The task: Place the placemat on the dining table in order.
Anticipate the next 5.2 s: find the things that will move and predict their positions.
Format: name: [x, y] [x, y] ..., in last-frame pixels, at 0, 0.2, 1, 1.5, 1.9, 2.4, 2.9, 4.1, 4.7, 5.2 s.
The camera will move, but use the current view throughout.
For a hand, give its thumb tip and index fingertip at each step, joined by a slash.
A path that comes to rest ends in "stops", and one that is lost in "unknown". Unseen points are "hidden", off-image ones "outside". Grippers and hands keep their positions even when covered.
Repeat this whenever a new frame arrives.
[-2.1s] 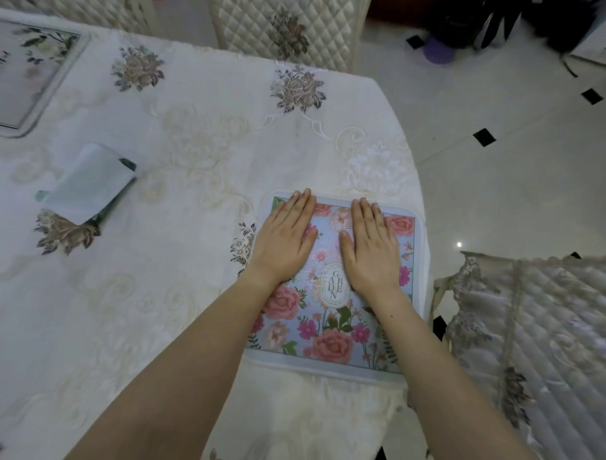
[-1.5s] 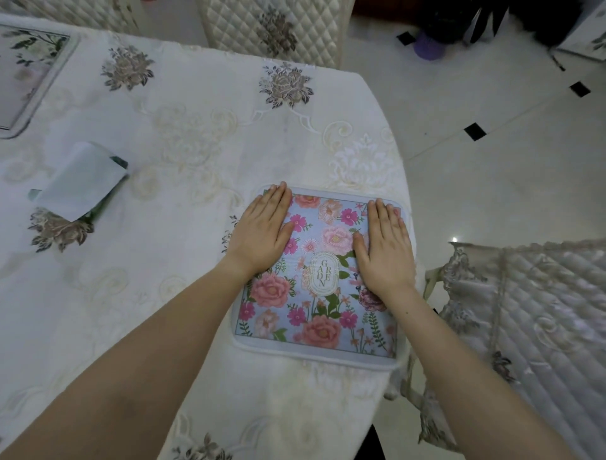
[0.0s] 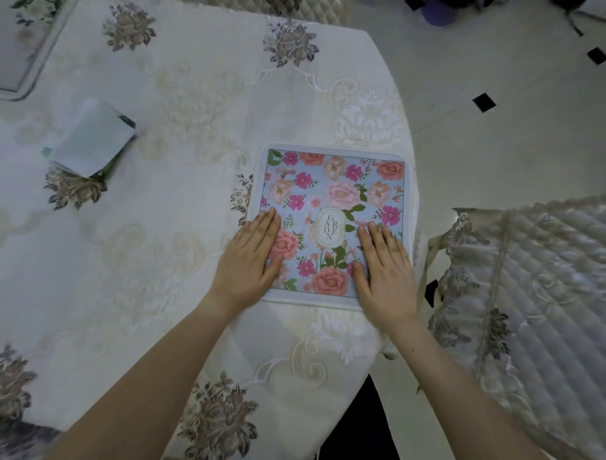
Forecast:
left hand: [278, 250]/[275, 215] [281, 252]/[275, 220] outside/[233, 427] outside outside outside outside outside outside outside
right hand: [358, 260]/[365, 227] [357, 261]/[365, 228] [346, 376]/[327, 335] outside outside outside outside outside outside outside

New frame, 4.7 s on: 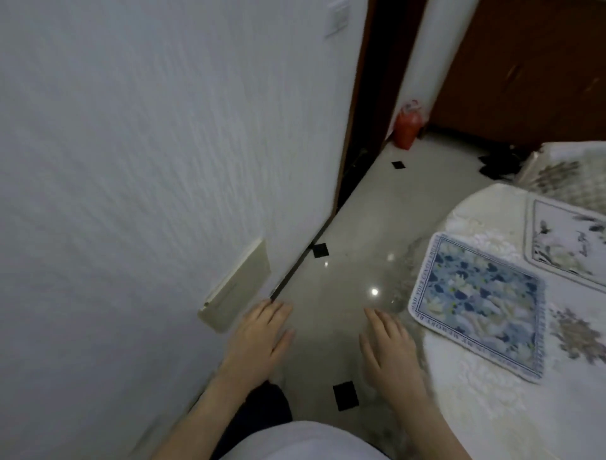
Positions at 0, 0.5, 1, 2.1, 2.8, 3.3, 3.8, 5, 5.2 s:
blue floral placemat with lettered border: [481, 301] [481, 301] [481, 301] [475, 291] [502, 352] outside outside hidden hidden
left hand: [294, 326]/[292, 307] [376, 213]/[382, 211] [475, 214]/[476, 222] [473, 249]/[500, 261] [508, 288]/[560, 299] [417, 449]/outside outside unknown
right hand: [363, 335]/[366, 316] [431, 264]/[445, 260] [509, 263]/[522, 274] [464, 303]/[486, 330] [462, 377]/[512, 427] outside outside unknown

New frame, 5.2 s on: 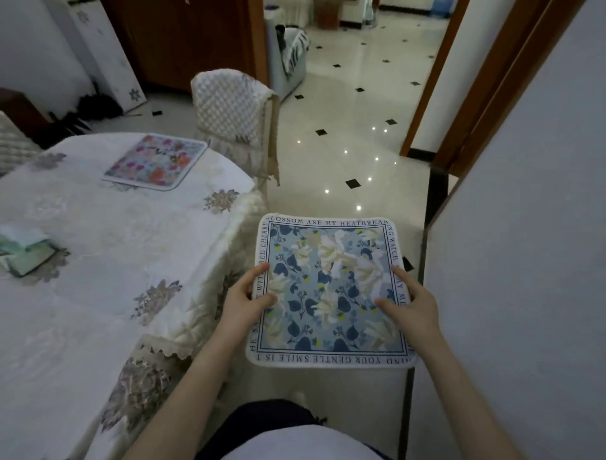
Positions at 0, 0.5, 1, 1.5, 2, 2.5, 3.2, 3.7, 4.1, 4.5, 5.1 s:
blue floral placemat with lettered border: [329, 287] [284, 193] [198, 176] [162, 240] [170, 253] [172, 253] [166, 252] stops
left hand: [273, 298]/[270, 265] [242, 194]/[231, 172] [173, 186]/[147, 171] [135, 256]/[107, 252] [141, 273]/[115, 274] [137, 250]/[122, 251] [113, 247]/[92, 248] [109, 257]/[84, 256] [154, 246]/[135, 243] [162, 257]/[138, 255] [153, 273]/[128, 272]
right hand: [375, 301]/[390, 266] [321, 180]/[324, 156] [229, 143]/[218, 123] [178, 199]/[168, 184] [184, 216]/[176, 201] [164, 215]/[154, 213] [128, 229]/[116, 220] [150, 211]/[140, 202] [155, 236]/[141, 231] [160, 242]/[145, 236] [180, 222]/[164, 217]

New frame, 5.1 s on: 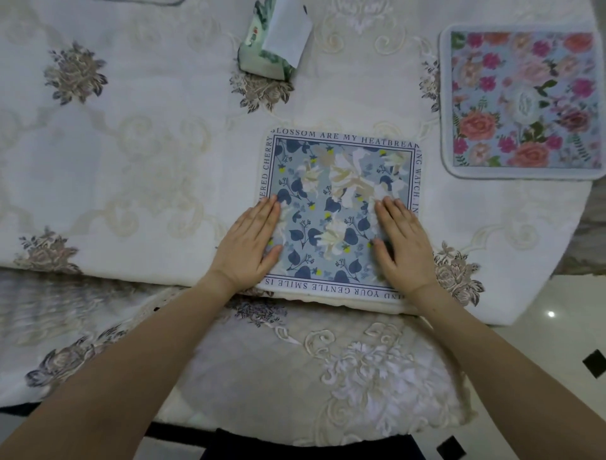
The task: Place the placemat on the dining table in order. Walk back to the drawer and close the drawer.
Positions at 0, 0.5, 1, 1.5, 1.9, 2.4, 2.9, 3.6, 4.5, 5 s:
left hand: [280, 241]/[275, 204] [280, 240]/[274, 205] [317, 257]/[316, 220] [290, 252]/[279, 211] [298, 236]/[293, 208] [310, 306]/[318, 254] [514, 416]/[524, 356] outside outside outside
right hand: [377, 235]/[382, 202] [383, 236]/[384, 205] [334, 247]/[338, 215] [365, 247]/[372, 213] [367, 239]/[371, 206] [409, 316]/[420, 272] outside outside outside outside

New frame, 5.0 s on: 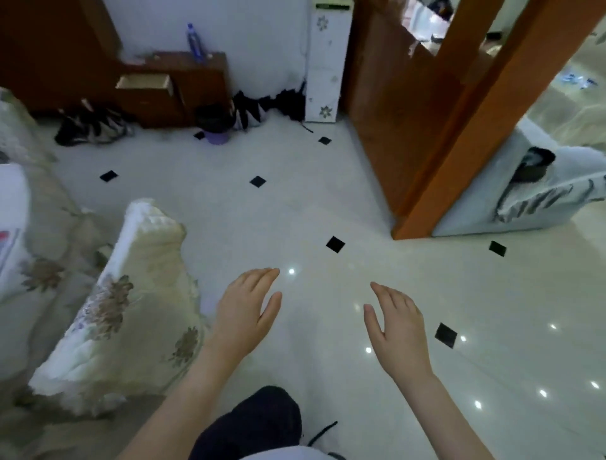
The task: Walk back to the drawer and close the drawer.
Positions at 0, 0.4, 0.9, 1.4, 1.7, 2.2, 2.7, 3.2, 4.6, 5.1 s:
left hand: [278, 290]/[277, 276] [285, 197]/[282, 195] [263, 114]/[258, 118] [212, 61]/[207, 66] [174, 53]/[171, 60] [124, 28]/[122, 34] outside/[83, 5] [78, 18]/[82, 25] [131, 89]/[131, 89] [131, 79]/[130, 73]
right hand: [370, 305]/[372, 287] [340, 199]/[341, 195] [303, 109]/[303, 111] [245, 56]/[243, 60] [208, 48]/[208, 54] [156, 26]/[158, 31] [117, 1]/[119, 4] [113, 20]/[120, 25] [143, 89]/[146, 89] [145, 84]/[147, 83]

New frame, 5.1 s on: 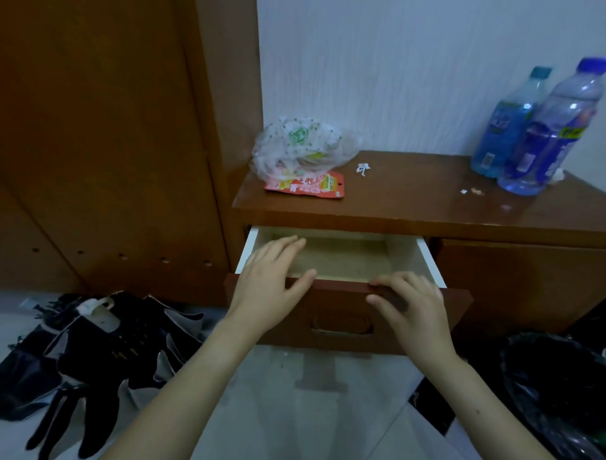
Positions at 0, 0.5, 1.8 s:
brown wooden drawer with pale interior: [342, 287] [341, 281] [337, 262]
left hand: [314, 266]/[305, 235] [322, 230]/[307, 194] [324, 244]/[306, 196]
right hand: [371, 295]/[372, 283] [364, 277]/[400, 232] [359, 236]/[393, 210]

